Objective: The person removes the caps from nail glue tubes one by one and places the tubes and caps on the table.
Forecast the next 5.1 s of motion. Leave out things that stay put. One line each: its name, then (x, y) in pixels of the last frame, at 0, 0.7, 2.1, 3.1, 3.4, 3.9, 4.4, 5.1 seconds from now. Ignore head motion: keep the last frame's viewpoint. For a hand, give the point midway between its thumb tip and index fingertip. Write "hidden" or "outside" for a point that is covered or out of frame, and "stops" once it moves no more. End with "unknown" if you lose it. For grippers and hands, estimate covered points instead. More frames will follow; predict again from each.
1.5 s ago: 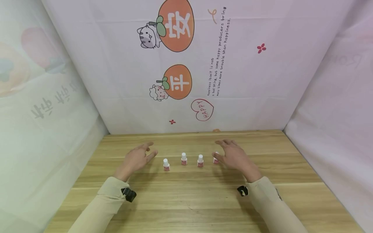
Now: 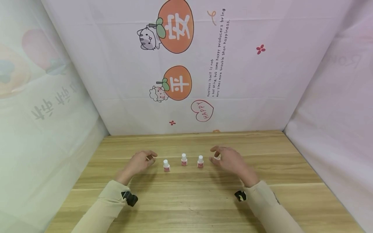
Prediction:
left hand: (160, 158) (160, 160) (162, 165) (165, 168) (166, 168) (168, 169) stops
right hand: (214, 154) (212, 157) (205, 162) (202, 164) (201, 164) (200, 165) stops

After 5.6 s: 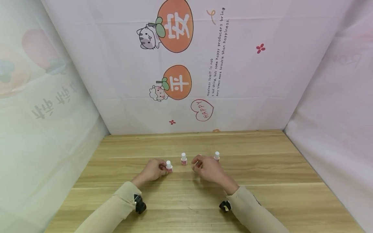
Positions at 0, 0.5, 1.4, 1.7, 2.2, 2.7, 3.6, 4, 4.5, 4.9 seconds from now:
small nail glue bottle with pink label: (169, 170) (170, 170) (172, 171) (172, 171) (174, 171) stops
white nail glue cap with brush: (168, 163) (169, 163) (170, 165) (172, 165) (173, 165) (174, 165) stops
left hand: (171, 171) (172, 172) (173, 172) (174, 173) (176, 173) (177, 174) stops
right hand: (196, 166) (195, 166) (192, 167) (191, 167) (189, 167) (188, 167) (186, 167) (183, 167) (181, 166) (180, 166)

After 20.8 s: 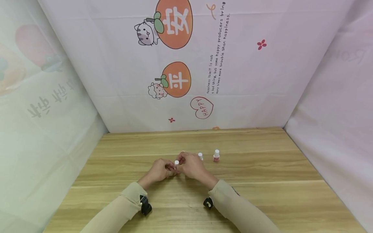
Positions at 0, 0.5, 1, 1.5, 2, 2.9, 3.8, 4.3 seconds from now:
small nail glue bottle with pink label: (177, 170) (177, 170) (177, 171) (176, 171) (177, 170) (173, 168) (164, 164) (159, 162)
white nail glue cap with brush: (177, 163) (177, 163) (177, 163) (176, 162) (177, 159) (181, 154) (181, 157) (180, 160)
left hand: (179, 172) (179, 172) (179, 172) (179, 172) (179, 172) (176, 170) (167, 166) (161, 164)
right hand: (180, 164) (180, 164) (180, 164) (180, 163) (180, 160) (183, 153) (183, 157) (182, 161)

